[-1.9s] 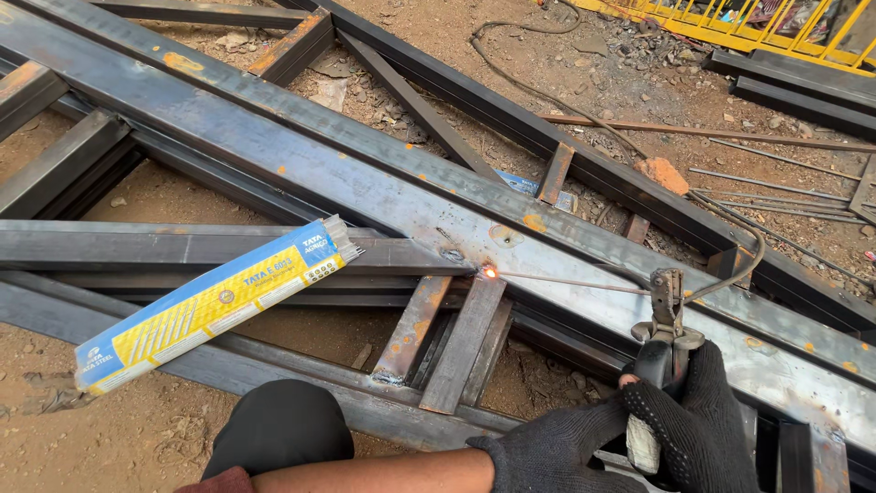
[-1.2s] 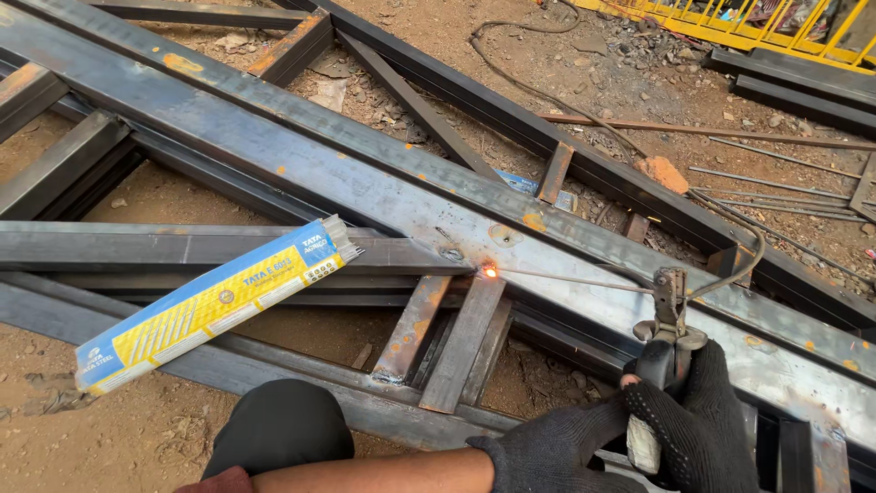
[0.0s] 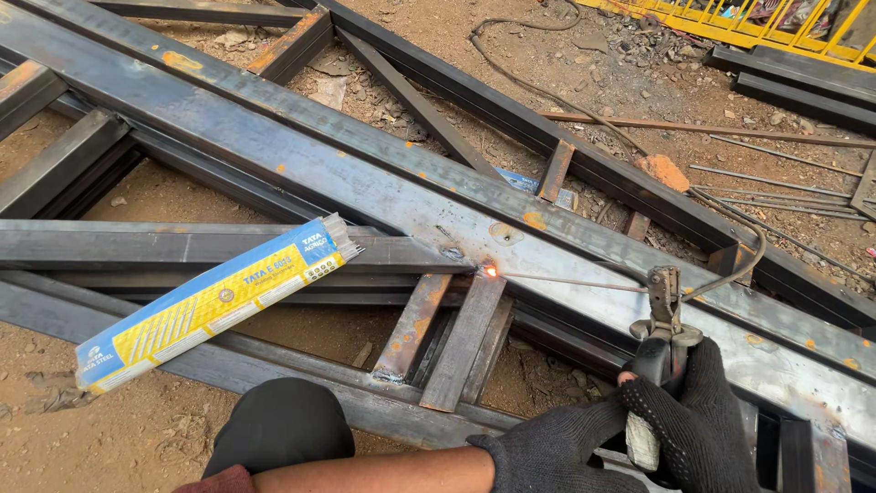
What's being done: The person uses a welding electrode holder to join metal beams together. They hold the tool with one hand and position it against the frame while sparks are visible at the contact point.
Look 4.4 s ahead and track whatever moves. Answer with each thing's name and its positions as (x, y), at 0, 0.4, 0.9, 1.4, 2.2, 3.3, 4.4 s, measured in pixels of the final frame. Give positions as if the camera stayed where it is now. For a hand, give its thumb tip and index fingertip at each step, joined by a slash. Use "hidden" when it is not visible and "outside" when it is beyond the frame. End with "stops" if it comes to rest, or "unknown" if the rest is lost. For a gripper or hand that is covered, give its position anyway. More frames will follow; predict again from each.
left hand: (636, 485)/(649, 399) (626, 470)/(641, 404) (635, 483)/(649, 396) (638, 480)/(646, 397) (631, 484)/(642, 399) (639, 485)/(647, 400) (638, 485)/(645, 397)
right hand: (622, 372)/(666, 354) (624, 376)/(659, 334) (619, 370)/(662, 348) (627, 377)/(673, 348) (616, 370)/(666, 357) stops

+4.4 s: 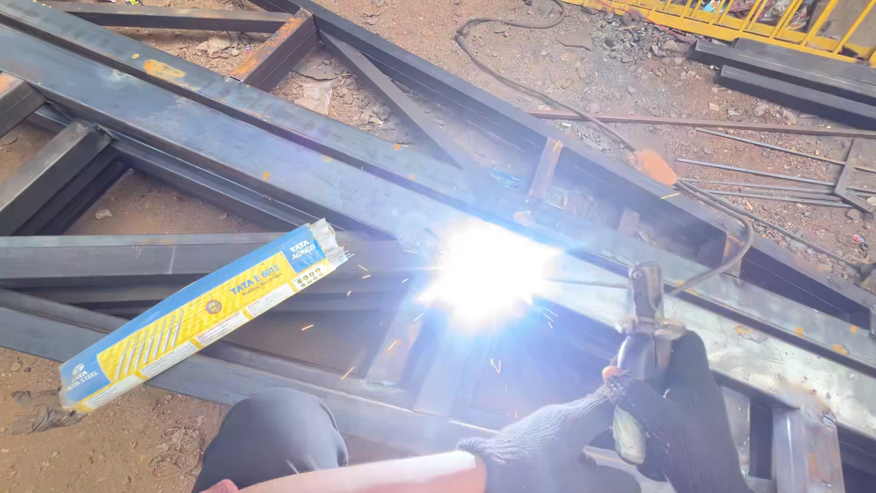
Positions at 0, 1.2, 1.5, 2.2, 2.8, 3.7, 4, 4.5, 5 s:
left hand: (633, 482)/(638, 393) (633, 475)/(641, 384) (637, 477)/(640, 387) (627, 450)/(632, 396) (629, 474)/(637, 395) stops

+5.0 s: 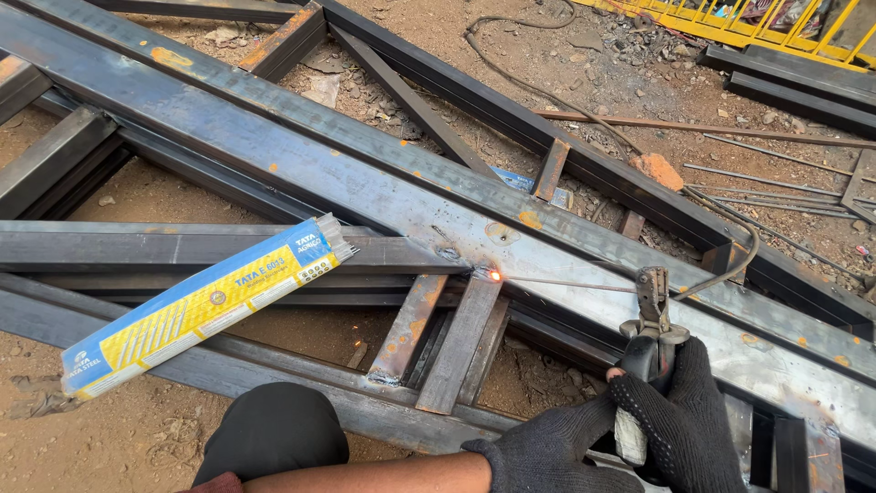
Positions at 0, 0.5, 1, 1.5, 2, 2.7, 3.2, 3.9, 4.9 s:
left hand: (633, 480)/(638, 395) (634, 478)/(640, 396) (634, 471)/(639, 393) (630, 474)/(632, 390) (631, 459)/(639, 397) (628, 475)/(638, 393) (632, 480)/(641, 394) (629, 479)/(640, 398) (623, 466)/(629, 396)
right hand: (608, 369)/(661, 362) (615, 368)/(658, 347) (607, 367)/(659, 358) (616, 369)/(657, 343) (608, 369)/(654, 348) (608, 367)/(654, 350) (617, 369)/(649, 331) (604, 366)/(651, 349) (603, 366)/(651, 353)

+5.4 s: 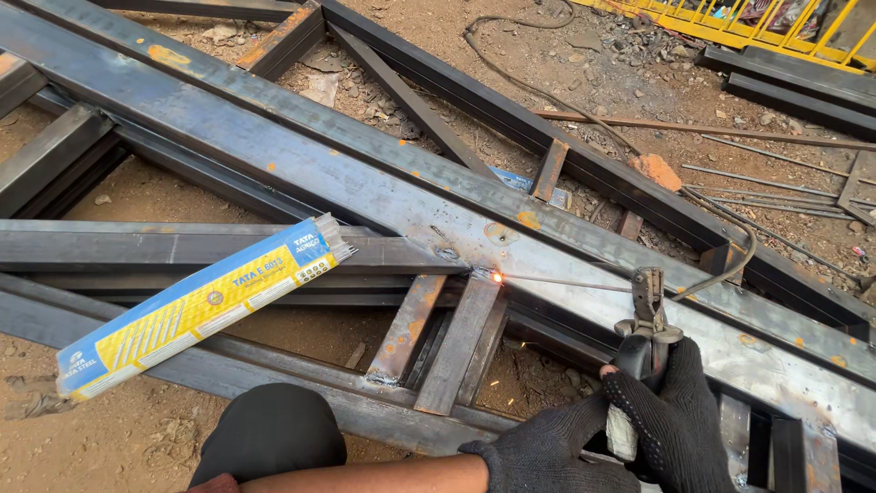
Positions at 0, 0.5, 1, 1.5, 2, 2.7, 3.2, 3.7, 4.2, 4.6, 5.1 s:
welding electrode holder with rod: (641, 352) (637, 352) (641, 351) (637, 352) (636, 351) (639, 350) (633, 351) (646, 349) (656, 347) outside outside
left hand: (626, 479)/(638, 396) (624, 481)/(630, 398) (629, 479)/(638, 388) (622, 481)/(630, 389) (624, 478)/(628, 398) (621, 478)/(627, 393) (626, 475)/(631, 403) (627, 477)/(640, 398) (622, 489)/(628, 388) outside outside
right hand: (606, 369)/(652, 357) (602, 369)/(646, 348) (603, 365)/(651, 358) (597, 366)/(647, 353) (596, 364)/(649, 354) (598, 366)/(637, 337) (595, 364)/(647, 348) (608, 363)/(657, 347) (623, 356)/(649, 352) outside outside

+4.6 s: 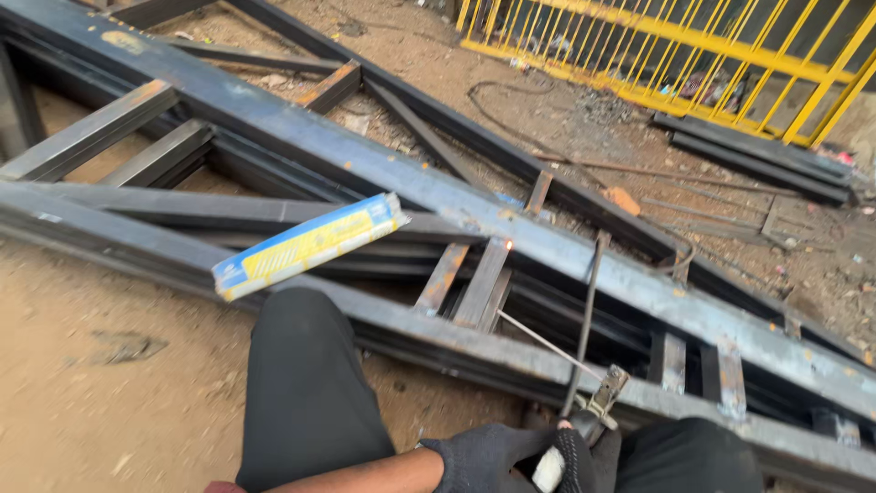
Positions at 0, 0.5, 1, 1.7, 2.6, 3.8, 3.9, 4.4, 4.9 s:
welding electrode holder with rod: (583, 425) (547, 390) (528, 391) (529, 400) (528, 395) (519, 386) stops
left hand: (540, 487)/(568, 437) (518, 411)/(533, 400) (504, 392)/(534, 397) (499, 400)/(540, 418) (510, 402)/(535, 417) (499, 394)/(529, 399) stops
right hand: (570, 395)/(592, 388) (519, 407)/(560, 380) (497, 410)/(548, 361) (496, 410)/(555, 367) (499, 406)/(551, 367) (492, 400)/(530, 357) (492, 399)/(529, 358) (493, 399)/(540, 354) (491, 397)/(531, 357)

